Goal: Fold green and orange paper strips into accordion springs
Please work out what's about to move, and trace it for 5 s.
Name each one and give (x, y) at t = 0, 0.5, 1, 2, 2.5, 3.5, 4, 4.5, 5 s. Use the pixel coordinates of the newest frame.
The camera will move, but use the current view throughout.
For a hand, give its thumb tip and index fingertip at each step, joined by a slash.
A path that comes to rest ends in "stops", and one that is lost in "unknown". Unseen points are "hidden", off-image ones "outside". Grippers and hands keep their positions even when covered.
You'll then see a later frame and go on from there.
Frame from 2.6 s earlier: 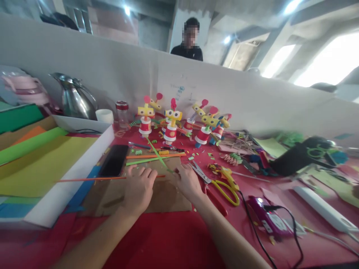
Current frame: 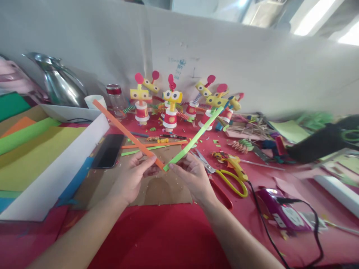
orange paper strip: (130, 136) (124, 133) (121, 133) (124, 138) (119, 134) (227, 245) (259, 220) (187, 119) (182, 122)
green paper strip: (195, 140) (188, 145) (190, 142) (190, 144) (187, 148) (180, 142) (167, 112) (114, 149) (112, 153)
left hand: (158, 156)/(156, 156) (159, 157)/(157, 157) (158, 157)/(156, 156) (166, 169)/(163, 164) (166, 170)/(164, 164) (166, 175)/(163, 168) (165, 167)/(165, 165) stops
right hand: (171, 165)/(172, 158) (170, 166)/(170, 158) (170, 166)/(170, 159) (168, 170)/(172, 161) (169, 170)/(172, 161) (167, 172)/(167, 164) (172, 170)/(165, 158) (169, 167)/(167, 168) (169, 166)/(166, 168)

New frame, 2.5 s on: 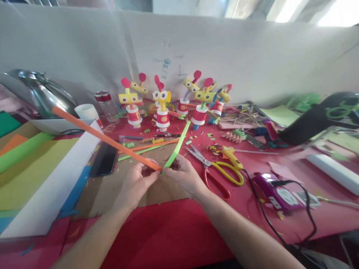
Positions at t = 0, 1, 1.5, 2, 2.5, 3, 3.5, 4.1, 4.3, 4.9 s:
orange paper strip: (110, 141) (224, 232) (249, 204) (174, 118) (170, 122) (156, 96) (169, 84) (171, 109) (173, 116) (163, 113)
green paper strip: (179, 146) (172, 141) (154, 114) (106, 157) (105, 160) (107, 162) (108, 163) (107, 161) (103, 159) (101, 183)
left hand: (161, 170)/(158, 165) (161, 175)/(158, 169) (159, 167)/(159, 165) (160, 167)/(159, 165) (159, 166)/(159, 164) (155, 164)/(151, 159) (159, 167)/(156, 162) (158, 168)/(154, 162) (160, 169)/(155, 164) (159, 168)/(158, 164)
right hand: (163, 169)/(166, 160) (162, 172)/(161, 164) (166, 169)/(157, 159) (163, 166)/(161, 168) (163, 166)/(160, 167) (161, 170)/(163, 165) (162, 168)/(162, 170) (161, 167)/(161, 167) (161, 167)/(162, 171) (161, 166)/(162, 170)

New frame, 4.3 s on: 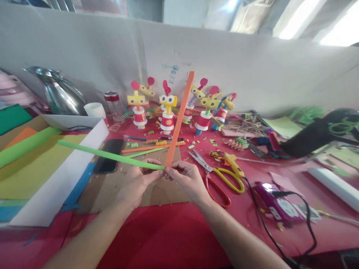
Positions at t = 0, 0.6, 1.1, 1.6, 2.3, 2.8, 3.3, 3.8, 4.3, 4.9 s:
orange paper strip: (180, 120) (171, 117) (165, 119) (136, 124) (125, 141) (105, 144) (111, 146) (118, 144) (114, 154) (127, 141)
green paper strip: (112, 156) (107, 179) (238, 213) (229, 154) (226, 139) (206, 128) (217, 141) (226, 164) (191, 124) (211, 128)
left hand: (165, 170)/(160, 165) (163, 169)/(162, 165) (162, 167)/(160, 163) (164, 166)/(163, 167) (166, 170)/(165, 172) (154, 162)/(153, 163) (158, 164)/(158, 164) (158, 165)/(157, 167) (159, 167)/(158, 164) (156, 171)/(158, 168)
right hand: (166, 168)/(166, 172) (165, 168)/(166, 171) (161, 172)/(159, 169) (163, 169)/(161, 168) (165, 170)/(164, 171) (165, 168)/(167, 172) (169, 163)/(168, 166) (157, 170)/(157, 172) (160, 169)/(159, 170) (167, 165)/(168, 169)

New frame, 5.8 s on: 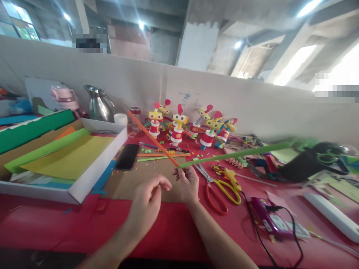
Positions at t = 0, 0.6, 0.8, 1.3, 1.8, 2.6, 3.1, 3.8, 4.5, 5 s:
orange paper strip: (154, 140) (133, 156) (136, 153) (143, 151) (134, 154) (137, 155) (132, 157) (130, 157) (134, 158) (225, 221)
green paper strip: (238, 154) (206, 143) (208, 144) (201, 138) (202, 135) (188, 128) (181, 131) (184, 132) (190, 131) (181, 129)
left hand: (164, 181)/(168, 176) (170, 168)/(171, 168) (171, 168)/(171, 170) (172, 167)/(173, 168) (173, 168)/(171, 166) (175, 172)/(171, 167) (171, 167)/(168, 164) (171, 168)/(169, 166) (173, 171)/(172, 166) (173, 171)/(170, 167)
right hand: (179, 168)/(179, 170) (173, 170)/(172, 172) (173, 170)/(172, 172) (176, 169)/(173, 169) (175, 170)/(172, 170) (176, 169)/(173, 171) (174, 171)/(173, 167) (174, 171)/(171, 169) (176, 169)/(174, 169) (173, 171)/(171, 170)

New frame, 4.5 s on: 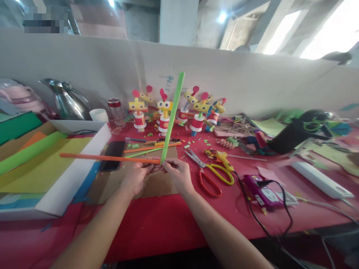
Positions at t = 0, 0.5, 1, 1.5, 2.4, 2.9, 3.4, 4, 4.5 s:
orange paper strip: (112, 158) (218, 206) (196, 153) (199, 150) (182, 127) (174, 128) (168, 127) (164, 125) (159, 127)
green paper strip: (172, 118) (162, 117) (149, 122) (139, 131) (125, 150) (110, 155) (98, 169) (206, 206) (210, 189)
right hand: (163, 162)/(161, 162) (160, 165)/(158, 164) (161, 162)/(160, 163) (160, 164)/(159, 165) (161, 164)/(160, 166) (161, 163)/(159, 165) (160, 164)/(159, 165) (159, 165)/(159, 166) (157, 168)/(155, 165)

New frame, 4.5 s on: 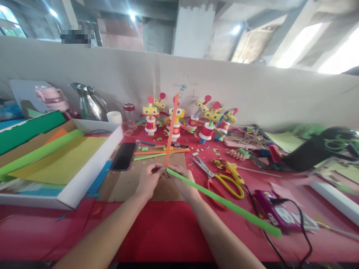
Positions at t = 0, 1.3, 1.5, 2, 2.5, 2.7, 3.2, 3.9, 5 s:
orange paper strip: (171, 132) (149, 138) (141, 137) (153, 139) (144, 136) (144, 135) (132, 139) (132, 150) (127, 166)
green paper strip: (220, 200) (202, 158) (201, 158) (211, 159) (198, 156) (193, 159) (177, 144) (177, 142) (176, 220)
left hand: (168, 168)/(166, 169) (169, 168)/(164, 169) (167, 167)/(163, 167) (171, 169)/(166, 170) (167, 167)/(162, 170) (163, 166)/(159, 168) (160, 162)/(156, 161) (170, 170)/(168, 168) (168, 169)/(170, 163)
right hand: (167, 173)/(164, 169) (170, 168)/(169, 173) (172, 167)/(171, 172) (169, 169)/(168, 170) (187, 159)/(185, 165) (202, 154)/(201, 157) (183, 162)/(181, 166) (171, 170)/(171, 173) (173, 167)/(173, 166)

